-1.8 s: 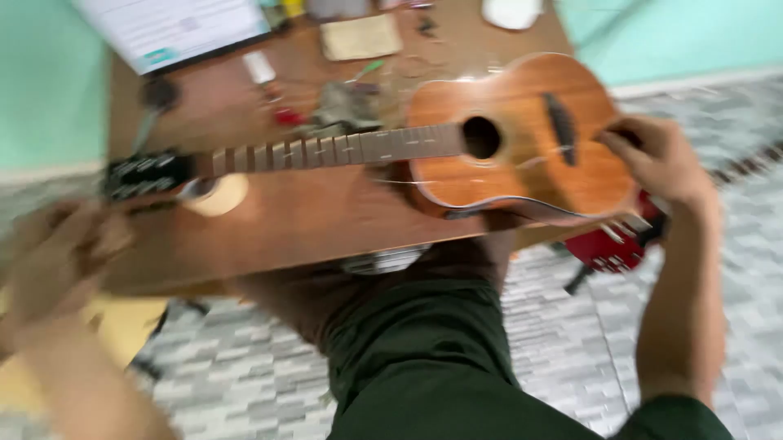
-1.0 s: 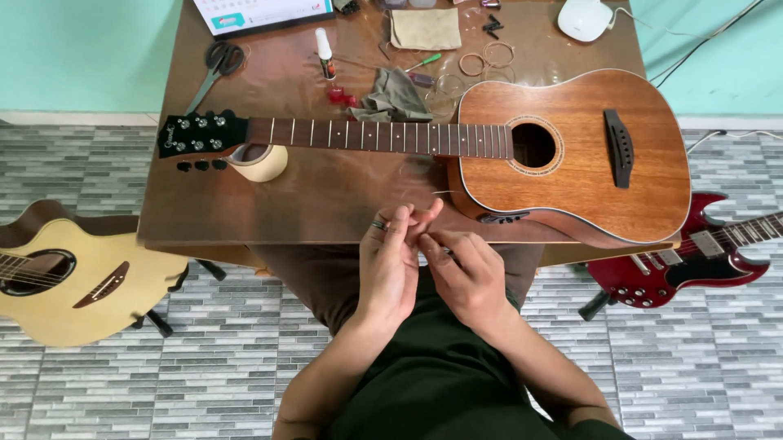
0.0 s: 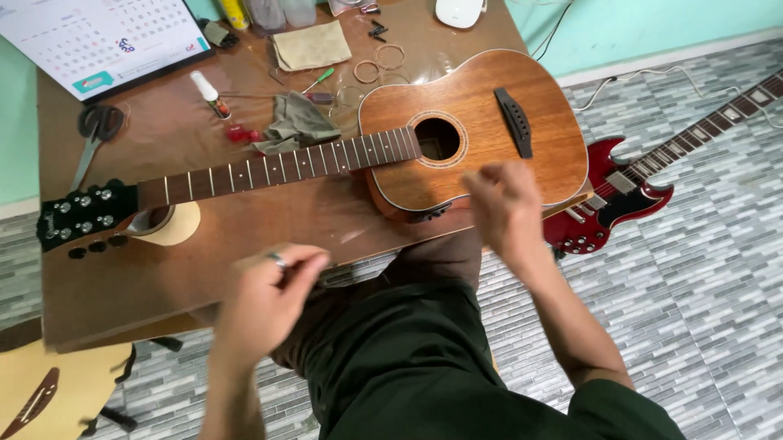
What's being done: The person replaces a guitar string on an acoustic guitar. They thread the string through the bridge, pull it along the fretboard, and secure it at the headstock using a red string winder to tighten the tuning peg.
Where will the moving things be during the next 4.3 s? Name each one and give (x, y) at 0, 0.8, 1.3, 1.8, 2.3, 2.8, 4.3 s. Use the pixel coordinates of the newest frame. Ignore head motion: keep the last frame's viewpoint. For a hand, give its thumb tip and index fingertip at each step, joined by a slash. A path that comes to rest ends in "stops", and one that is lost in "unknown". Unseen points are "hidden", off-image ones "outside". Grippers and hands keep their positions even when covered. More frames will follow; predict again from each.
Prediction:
thin steel guitar string: (398, 220) (343, 152) (353, 152) (374, 162) (365, 154) (366, 157) (369, 148)
left hand: (330, 260)/(332, 258) (188, 208)/(193, 212) (218, 208)/(226, 210) (241, 198)/(245, 202) (231, 208)/(240, 211) (234, 210)/(242, 214) (223, 197)/(228, 195)
right hand: (475, 179)/(469, 187) (521, 100)/(516, 99) (520, 111)/(511, 102) (515, 107)/(523, 83) (512, 96)/(507, 95) (517, 103)/(514, 98) (514, 38)/(514, 29)

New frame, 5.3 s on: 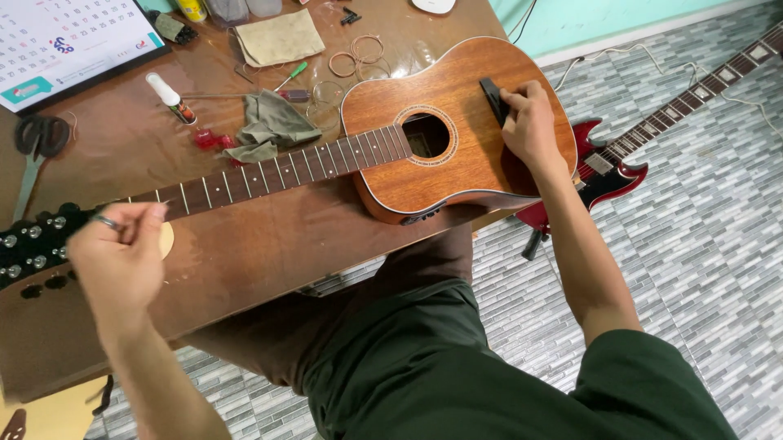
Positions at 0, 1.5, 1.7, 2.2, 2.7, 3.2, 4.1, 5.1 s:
thin steel guitar string: (330, 159) (271, 158) (277, 158) (279, 163) (272, 163) (39, 223) (57, 209) (56, 209)
left hand: (160, 209)/(160, 215) (23, 210)/(21, 226) (17, 221)/(16, 226) (14, 231)/(24, 240) (5, 221)/(11, 228) (30, 221)/(38, 226) (39, 227)/(46, 222) (49, 225)/(53, 220)
right hand: (513, 106)/(502, 90) (515, 110)/(495, 91) (503, 95)/(507, 98) (503, 95)/(504, 90) (516, 71)/(511, 76) (44, 226)/(49, 240) (69, 206)/(66, 210) (70, 204)/(68, 209)

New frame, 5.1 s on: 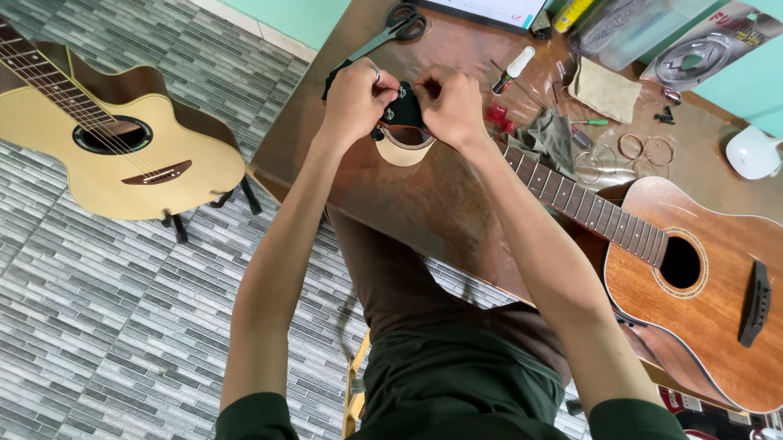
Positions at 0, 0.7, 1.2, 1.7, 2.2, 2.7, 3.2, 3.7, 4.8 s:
thin steel guitar string: (409, 86) (408, 84) (406, 84) (408, 84) (415, 89) (434, 103) (435, 103) (514, 152) (528, 144)
red string winder: (499, 119) (499, 119) (499, 119) (499, 119) (499, 119) (499, 119) (499, 119) (499, 119) (439, 106)
left hand: (392, 90)/(397, 90) (392, 91)/(397, 89) (394, 90)/(397, 88) (388, 86)/(391, 89) (387, 81)/(383, 86) (372, 68)/(372, 75) (378, 71)/(378, 76) (381, 67)/(376, 71) (377, 77)/(372, 81)
right hand: (421, 90)/(417, 92) (418, 90)/(415, 91) (414, 86)/(410, 91) (423, 93)/(414, 93) (439, 99)/(427, 93) (465, 116)/(471, 126) (491, 118)/(456, 115) (528, 125)/(530, 124) (431, 113)/(429, 112)

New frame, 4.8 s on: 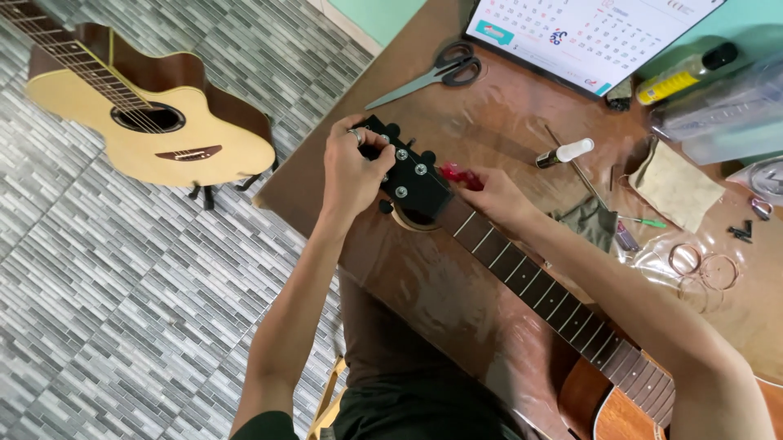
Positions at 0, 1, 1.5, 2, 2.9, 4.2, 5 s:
thin steel guitar string: (538, 269) (530, 270) (522, 258) (529, 266) (536, 265) stops
red string winder: (461, 177) (451, 164) (426, 138) (432, 135) (437, 140) (442, 137) (442, 136)
left hand: (391, 150)/(386, 151) (386, 157)/(380, 159) (385, 156)/(379, 158) (387, 154)/(380, 156) (389, 152)/(383, 154) (394, 150)/(387, 152) (402, 145)/(400, 145)
right hand: (449, 188)/(448, 183) (456, 150)/(450, 147) (426, 129)/(421, 123) (437, 124)/(431, 116) (440, 121)/(443, 127) (440, 127)/(440, 124) (440, 119)/(441, 113)

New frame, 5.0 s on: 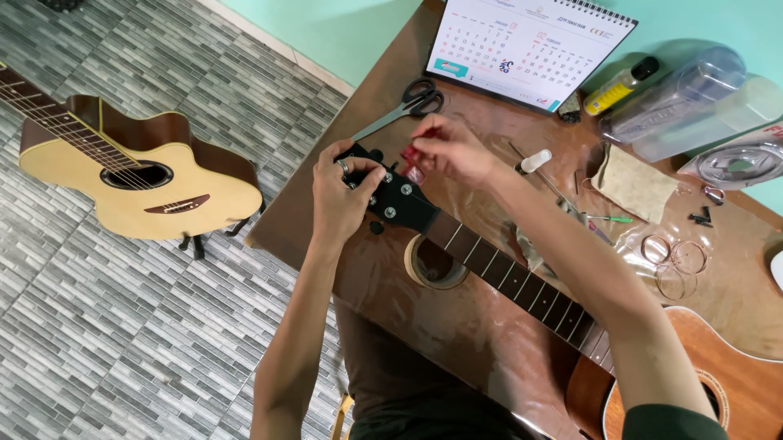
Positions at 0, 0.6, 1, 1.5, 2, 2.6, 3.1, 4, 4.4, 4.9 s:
thin steel guitar string: (520, 266) (524, 268) (524, 269) (527, 275) (528, 275) (530, 274) (534, 275) (533, 278) (527, 274) (526, 272)
red string winder: (415, 159) (426, 177) (429, 175) (428, 174) (491, 222) (491, 222) (491, 222) (478, 216) (471, 213) (433, 159)
left hand: (380, 171)/(378, 171) (377, 173)/(376, 168) (413, 199)/(375, 171) (411, 203)/(371, 174) (410, 203)/(375, 174) (398, 198)/(377, 171) (413, 189)/(411, 192) (403, 177)/(399, 174) (416, 201)/(407, 192) (407, 203)/(414, 198)
right hand: (412, 145)/(413, 140) (432, 173)/(437, 172) (435, 162)/(435, 159) (428, 168)/(426, 153) (443, 197)/(443, 198) (431, 209)/(434, 215) (427, 205)/(433, 209) (413, 226)/(425, 228) (439, 169)/(440, 178) (436, 123)/(435, 120)

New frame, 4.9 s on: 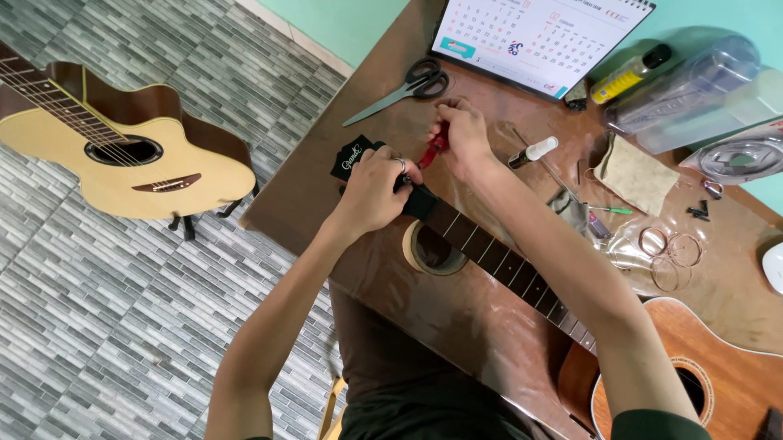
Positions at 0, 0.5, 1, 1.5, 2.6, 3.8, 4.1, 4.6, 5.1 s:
thin steel guitar string: (524, 264) (530, 270) (504, 261) (554, 304) stops
red string winder: (436, 145) (484, 206) (449, 162) (465, 207) stops
coiled guitar string: hidden hidden hidden (659, 272) (626, 258) (757, 292) outside outside outside
coiled guitar string: hidden hidden hidden (679, 266) (670, 250) outside outside outside outside
left hand: (408, 191)/(415, 185) (415, 193)/(420, 187) (409, 185)/(410, 184) (496, 288)/(502, 236) (589, 249)/(590, 244) (722, 271)/(728, 259) (769, 343)/outside (746, 358)/(736, 354) (761, 357)/(746, 350)
right hand: (440, 108)/(439, 105) (441, 210)/(446, 202) (440, 154)/(429, 150) (478, 210)/(480, 212) (660, 248)/(651, 243) (776, 324)/(776, 317) outside outside/(776, 401) outside

